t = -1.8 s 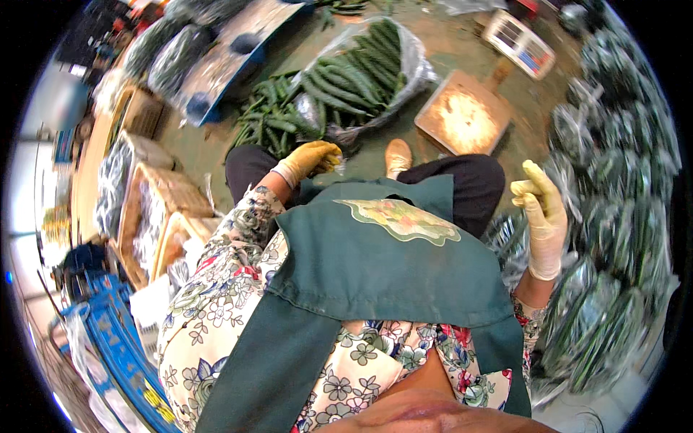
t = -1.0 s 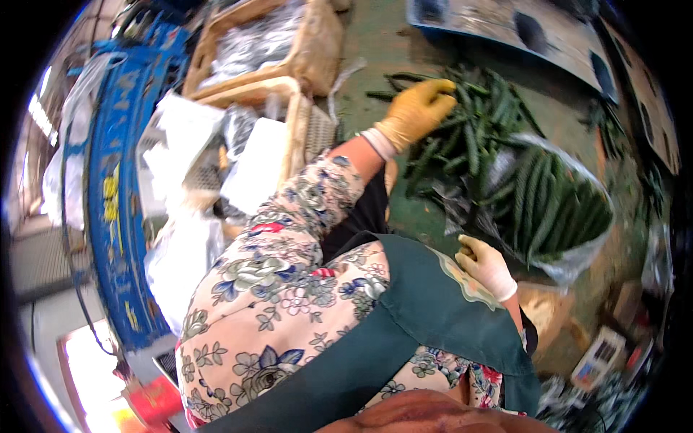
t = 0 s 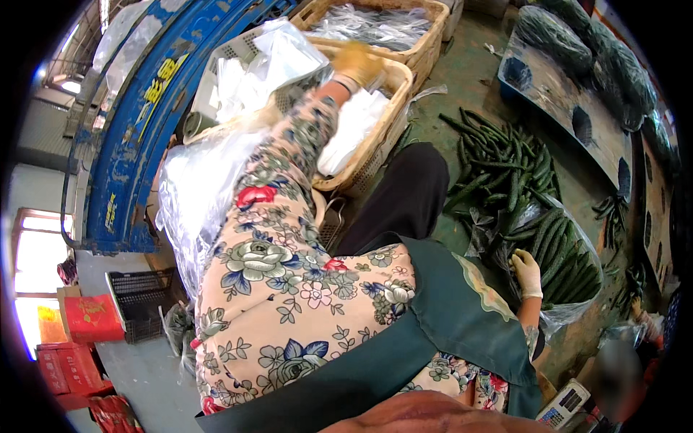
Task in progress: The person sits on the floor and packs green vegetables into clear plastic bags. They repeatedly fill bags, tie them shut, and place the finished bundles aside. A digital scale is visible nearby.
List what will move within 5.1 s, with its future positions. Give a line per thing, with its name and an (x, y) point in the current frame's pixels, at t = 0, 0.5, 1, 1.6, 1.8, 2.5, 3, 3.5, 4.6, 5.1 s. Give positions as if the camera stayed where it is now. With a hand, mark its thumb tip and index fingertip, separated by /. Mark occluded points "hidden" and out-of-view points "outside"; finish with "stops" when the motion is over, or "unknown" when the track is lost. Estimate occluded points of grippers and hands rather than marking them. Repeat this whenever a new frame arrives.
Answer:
clear plastic bag: (288, 54) (283, 49) (280, 47) (516, 205) (519, 247) (505, 270) (487, 258) (495, 238) (471, 228) (482, 258)
left hand: (391, 66)/(372, 55) (292, 77)/(288, 79) (242, 9)/(238, 14) (475, 263)/(485, 260) (467, 294)/(479, 285) (490, 236)/(494, 254) (478, 234)/(481, 236) (456, 171)/(460, 176) (483, 190)/(486, 210) (490, 209)/(480, 222)
right hand: (517, 259)/(518, 254) (513, 290)/(515, 283) (502, 299)/(508, 290) (499, 269)/(483, 254) (504, 268)/(496, 256) (522, 299)/(518, 286) (528, 295)/(533, 290) (523, 288)/(525, 294) (459, 270)/(461, 258) (532, 308)/(525, 306)

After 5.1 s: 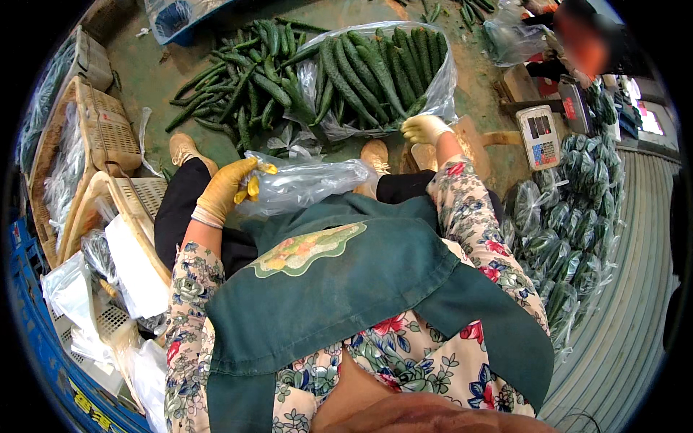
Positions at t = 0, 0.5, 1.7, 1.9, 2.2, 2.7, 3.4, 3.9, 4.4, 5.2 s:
clear plastic bag: (309, 184) (312, 156) (312, 148) (309, 143) (304, 147) (292, 148) (262, 153) (253, 148) (240, 235) (290, 201)
bunch of large cucumbers: hidden hidden (418, 53) (388, 46) (388, 70) (402, 28) (319, 102) (322, 98) (269, 185) hidden
left hand: (255, 152)/(267, 169) (261, 153)/(279, 166) (269, 151)/(284, 164) (265, 141)/(280, 148) (264, 145)/(277, 147) (250, 141)/(268, 126) (213, 168)/(241, 155) (217, 170)/(248, 140) (109, 246)/(163, 192) (240, 227)/(278, 203)
right hand: (409, 123)/(403, 129) (425, 101)/(422, 106) (406, 32)/(412, 25) (373, 41)/(382, 29) (377, 73)/(402, 57) (386, 25)/(391, 7) (300, 107)/(318, 83) (308, 109)/(318, 81) (294, 185)/(274, 157) (293, 116)/(292, 126)

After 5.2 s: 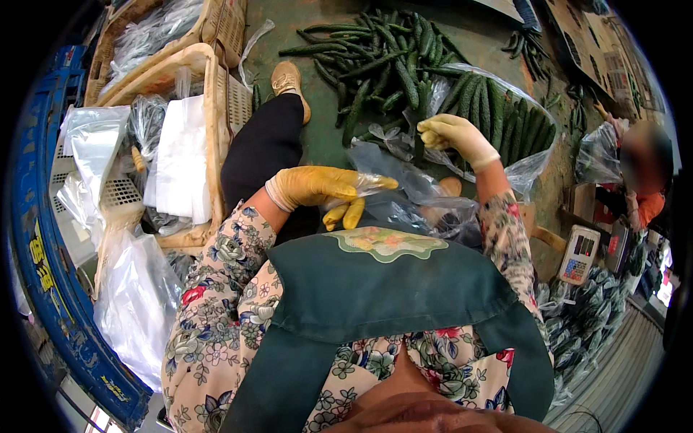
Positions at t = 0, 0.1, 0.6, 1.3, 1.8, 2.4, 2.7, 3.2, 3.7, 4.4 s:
clear plastic bag: (412, 197) (407, 179) (387, 139) (412, 144) (403, 160) (422, 153) (396, 143) (396, 117) (408, 127) (396, 149)
handful of green cucumbers: (355, 111) (355, 111) (354, 107) (395, 186) hidden hidden hidden hidden hidden hidden
long green cucumber: (422, 119) (422, 119) (422, 119) (422, 119) (422, 119) (499, 86) (395, 139) hidden hidden hidden
pair of green cucumbers: hidden hidden hidden hidden hidden hidden (412, 72) (407, 79) (455, 79) (405, 185)
left hand: (358, 190)/(391, 190) (361, 167)/(396, 164) (370, 151)/(391, 143) (341, 113)/(376, 136) (368, 204)/(391, 200) (366, 141)/(394, 121) (326, 100)/(364, 102) (340, 110)/(374, 107) (336, 103)/(370, 97) (346, 108)/(368, 112)
right hand: (431, 123)/(423, 130) (397, 115)/(390, 122) (347, 123)/(348, 112) (402, 201)/(398, 183) (427, 113)/(435, 112) (538, 88)/(523, 79) (399, 158)/(391, 143) (402, 92)/(418, 70) (451, 85)/(441, 78) (416, 206)/(416, 192)

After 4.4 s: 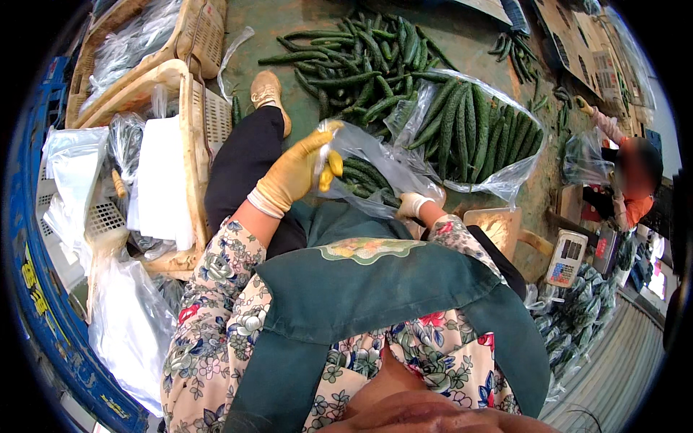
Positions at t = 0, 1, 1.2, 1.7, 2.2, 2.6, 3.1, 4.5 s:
clear plastic bag: (377, 171) (369, 152) (367, 142) (376, 151) (345, 163) (357, 163) (352, 159) (393, 157)
curved green cucumber: hidden (391, 94) (388, 93) (402, 58) (362, 147) hidden hidden hidden
handful of green cucumbers: hidden hidden hidden hidden hidden hidden (390, 109) (360, 170)
left hand: (324, 130)/(347, 131) (355, 163)/(372, 158) (351, 163)/(366, 156) (351, 158)/(371, 152) (364, 177)/(378, 167) (363, 197)/(382, 195) (357, 203)/(375, 178) (319, 140)/(354, 133)
right hand: (399, 216)/(399, 201) (395, 94)/(400, 94) (387, 97)/(393, 88) (405, 54)/(400, 50) (363, 129)/(368, 134) outside (390, 120)/(383, 103) (364, 190)/(355, 175)

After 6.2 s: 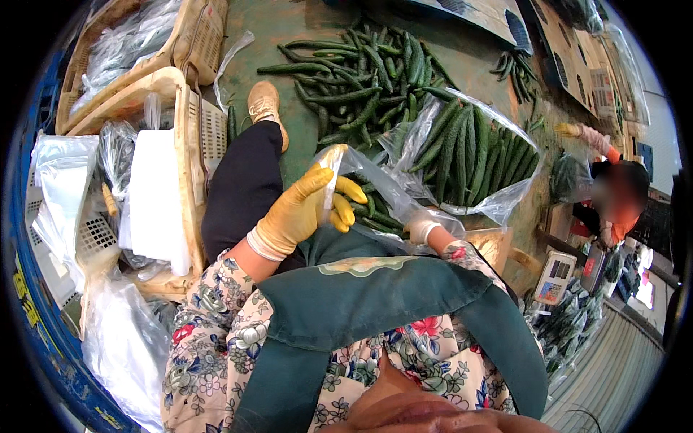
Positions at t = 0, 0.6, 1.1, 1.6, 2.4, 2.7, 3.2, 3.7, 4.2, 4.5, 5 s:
clear plastic bag: (384, 200) (367, 165) (369, 162) (377, 185) (374, 192) (381, 192) (369, 190) (386, 198) (393, 206) (399, 183) (374, 152)
bunch of slender cucumbers: (349, 97) (354, 81) (357, 62) (446, 107) (367, 208) (422, 236) hidden hidden hidden hidden hidden
left hand: (322, 168)/(349, 151) (332, 182)/(351, 163) (323, 176)/(343, 157) (296, 149)/(330, 139) (323, 181)/(357, 169) (292, 167)/(343, 160) (299, 157)/(343, 152) (283, 165)/(350, 160) (347, 185)/(365, 175) (349, 189)/(357, 171) (313, 165)/(319, 160)
right hand: (409, 241)/(404, 233) (358, 109)/(355, 71) (360, 86)/(367, 64) (431, 139)/(418, 97) (377, 202)/(372, 192) (425, 248)/(430, 240) (384, 237)/(386, 214) (454, 252)/(446, 249) (439, 224)/(426, 204) (435, 80)/(443, 78) (402, 71)/(433, 65)

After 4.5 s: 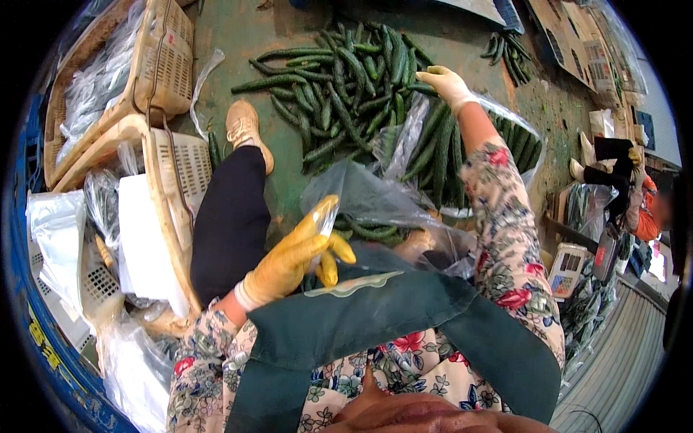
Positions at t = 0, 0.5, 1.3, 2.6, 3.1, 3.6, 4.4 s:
clear plastic bag: (379, 214) (352, 176) (362, 192) (337, 158) (346, 166) (359, 197) (371, 220)
thick green cucumber: (396, 56) (396, 54) (420, 63) hidden hidden hidden hidden
bunch of dark green cucumbers: hidden hidden hidden (367, 51) (373, 56) (402, 73) (343, 220)
left hand: (320, 236)/(334, 202) (285, 205)/(296, 191) (289, 210)/(307, 178) (259, 184)/(276, 170) (264, 191)/(282, 171) (278, 201)/(296, 170) (253, 196)/(293, 172)
right hand: (414, 76)/(424, 72) (380, 69)/(414, 57) (405, 103)/(373, 81) (355, 48)/(392, 42) (360, 63)/(387, 51) (404, 68)/(387, 53) (357, 244)/(347, 208)

